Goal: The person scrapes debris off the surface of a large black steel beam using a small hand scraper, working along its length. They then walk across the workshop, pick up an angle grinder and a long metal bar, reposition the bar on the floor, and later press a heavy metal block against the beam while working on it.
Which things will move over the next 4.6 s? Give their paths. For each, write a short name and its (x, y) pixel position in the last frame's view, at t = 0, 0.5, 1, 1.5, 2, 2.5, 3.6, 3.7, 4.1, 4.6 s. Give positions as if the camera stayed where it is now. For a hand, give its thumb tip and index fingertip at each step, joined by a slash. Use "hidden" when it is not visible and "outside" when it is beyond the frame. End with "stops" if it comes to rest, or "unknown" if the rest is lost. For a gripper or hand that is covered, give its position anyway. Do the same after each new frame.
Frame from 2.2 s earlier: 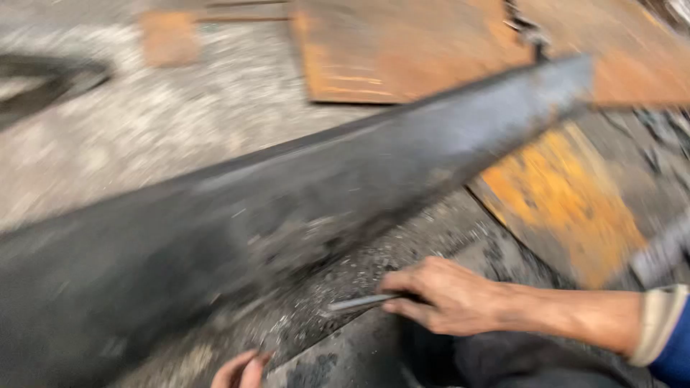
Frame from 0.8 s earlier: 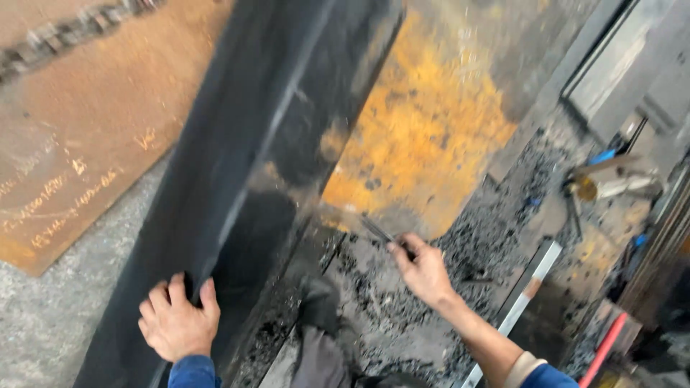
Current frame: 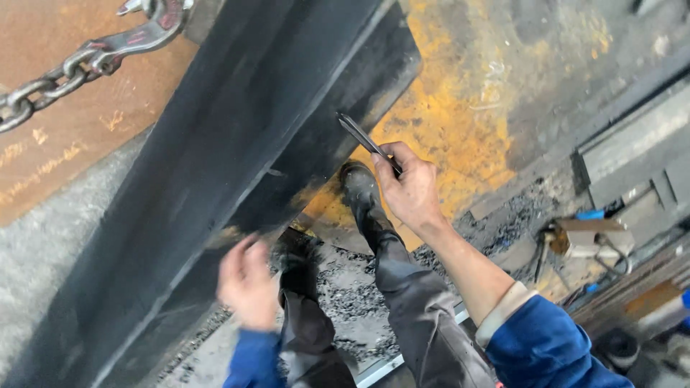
steel dividers (two-pronged hand tool): (370, 144) (367, 133) (369, 132) (366, 130) (359, 131) (365, 141) (351, 177) (336, 204) (267, 267) (260, 260)
left hand: (254, 246)/(249, 235) (344, 122)/(344, 112) (347, 121)/(346, 111) (347, 122)/(347, 112) (341, 131)/(357, 130) (342, 121)/(355, 135) (334, 163)/(336, 155) (314, 198)/(318, 188) (242, 261)/(252, 247) (240, 253)/(247, 240)
right hand: (377, 156)/(380, 152) (373, 142)/(377, 141) (375, 142)/(379, 140) (376, 142)/(379, 136) (362, 136)/(377, 140) (361, 161)/(374, 127) (360, 191)/(349, 185) (344, 225)/(339, 218) (279, 284)/(274, 269) (270, 281)/(267, 265)

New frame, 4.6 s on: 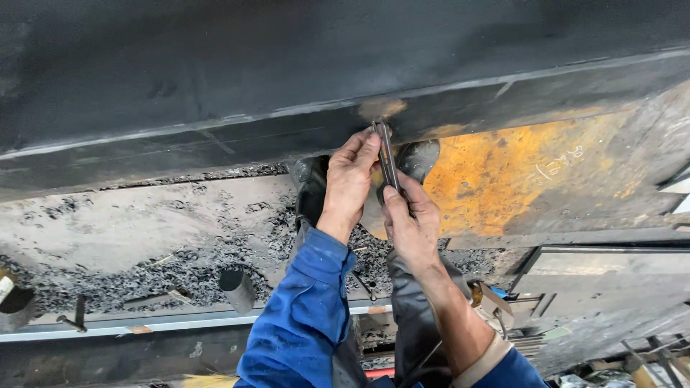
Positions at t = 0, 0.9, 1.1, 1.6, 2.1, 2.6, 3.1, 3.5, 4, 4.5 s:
steel dividers (two-pronged hand tool): (388, 162) (384, 155) (385, 165) (388, 171) (383, 170) (382, 168) (372, 186) (228, 207) (195, 189) (192, 192)
left hand: (374, 138)/(385, 130) (371, 139)/(385, 131) (369, 141)/(386, 139) (377, 142)/(384, 155) (374, 139)/(372, 156) (330, 164)/(340, 177) (319, 184)/(336, 184) (204, 193)/(217, 177) (173, 172)/(188, 160) (170, 172)/(187, 160)
right hand: (389, 192)/(386, 171) (390, 187)/(395, 160) (382, 180)/(387, 159) (392, 183)/(388, 169) (371, 201)/(398, 164) (395, 175)/(370, 164) (379, 199)/(360, 183) (231, 227)/(227, 219) (195, 215)/(193, 200) (191, 215)/(190, 198)

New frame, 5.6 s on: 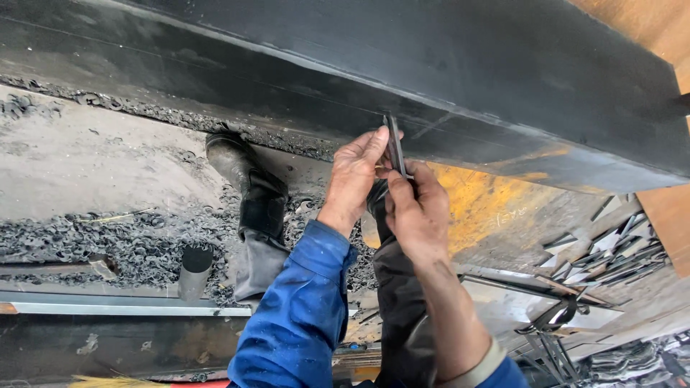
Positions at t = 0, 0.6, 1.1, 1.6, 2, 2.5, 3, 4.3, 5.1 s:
steel dividers (two-pronged hand tool): (396, 154) (389, 157) (382, 166) (376, 171) (184, 137) (142, 102) (145, 105) (129, 118) (98, 96)
left hand: (382, 130)/(397, 134) (383, 128)/(382, 140) (280, 169)/(288, 177) (329, 148)/(339, 148) (158, 114)/(182, 104) (117, 73)/(145, 60) (121, 73)/(148, 61) (117, 63)/(144, 73) (89, 50)/(111, 64)
right hand: (395, 174)/(391, 168) (375, 190)/(401, 155) (392, 165)/(376, 159) (384, 188)/(361, 164) (185, 170)/(183, 141) (134, 135)/(130, 111) (140, 136)/(139, 112) (105, 131)/(126, 102) (51, 133)/(82, 89)

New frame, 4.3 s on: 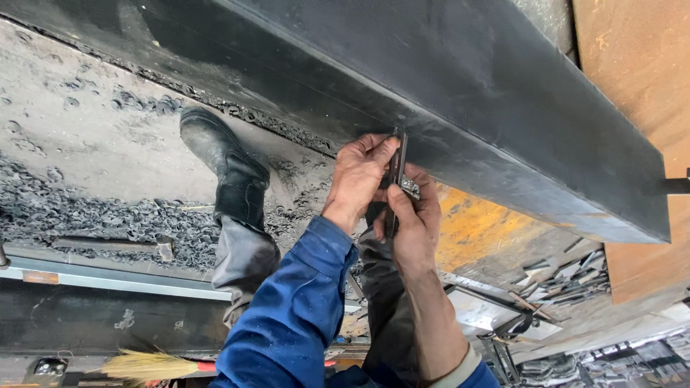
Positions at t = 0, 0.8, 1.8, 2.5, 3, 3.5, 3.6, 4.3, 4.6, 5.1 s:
steel dividers (two-pronged hand tool): (396, 178) (386, 164) (255, 144) (166, 67) (149, 56) (150, 91) (159, 73) (81, 74) (124, 84) (107, 81)
left hand: (393, 139)/(399, 144) (386, 132)/(379, 136) (226, 131)/(248, 121) (151, 40)/(165, 23) (149, 36)/(175, 25) (128, 23)/(156, 49) (137, 28)/(158, 49) outside/(69, 24) (83, 30)/(116, 44) (87, 33)/(98, 24)
right hand: (394, 189)/(400, 168) (361, 187)/(382, 159) (256, 169)/(251, 144) (154, 96)/(149, 62) (127, 95)/(127, 43) (127, 93)/(141, 76) (139, 101)/(164, 86) (60, 69)/(80, 39) (128, 82)/(120, 48) (123, 85)/(99, 77)

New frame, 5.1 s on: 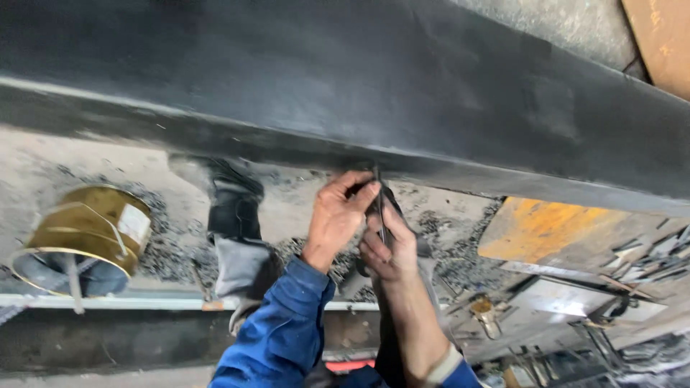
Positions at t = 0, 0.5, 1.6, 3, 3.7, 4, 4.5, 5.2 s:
steel dividers (two-pronged hand tool): (381, 207) (223, 183) (171, 158) (135, 178) (112, 188) outside outside outside
left hand: (372, 187)/(370, 178) (211, 164)/(220, 149) (170, 149)/(187, 132) (99, 136)/(129, 148) (93, 168)/(113, 155) outside outside outside
right hand: (388, 208)/(373, 204) (214, 203)/(214, 173) (157, 186)/(154, 148) (123, 186)/(137, 157) (99, 191)/(103, 171) outside outside outside

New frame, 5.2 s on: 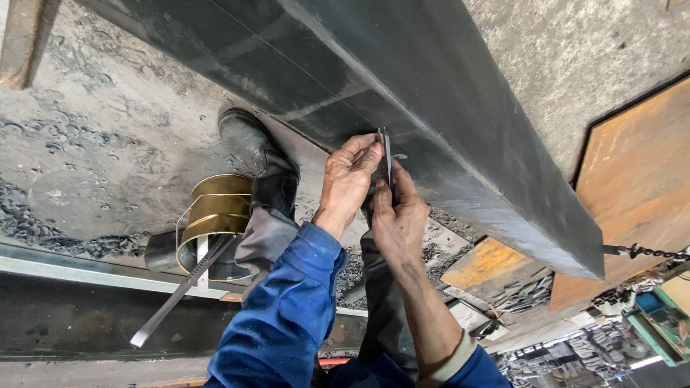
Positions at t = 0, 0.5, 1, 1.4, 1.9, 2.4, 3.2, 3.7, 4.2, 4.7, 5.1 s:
steel dividers (two-pronged hand tool): (386, 164) (384, 156) (381, 153) (355, 175) (374, 181) (382, 180) (145, 21) (145, 13) (149, 23) (151, 6) (60, 18)
left hand: (379, 148)/(384, 139) (377, 142)/(388, 150) (379, 145)/(369, 151) (338, 134)/(334, 138) (366, 150)/(369, 148) (381, 154)/(375, 148) (134, 4)/outside (150, 11)/outside outside/(165, 6) outside/(137, 14) (9, 6)/(60, 41)
right hand: (382, 185)/(386, 158) (381, 170)/(390, 154) (351, 192)/(382, 174) (345, 185)/(355, 168) (383, 188)/(371, 165) (388, 187)/(374, 176) (122, 57)/(137, 28) (109, 44)/(126, 2) (123, 48)/(144, 36) (124, 82)/(151, 73) (58, 24)/(72, 21)

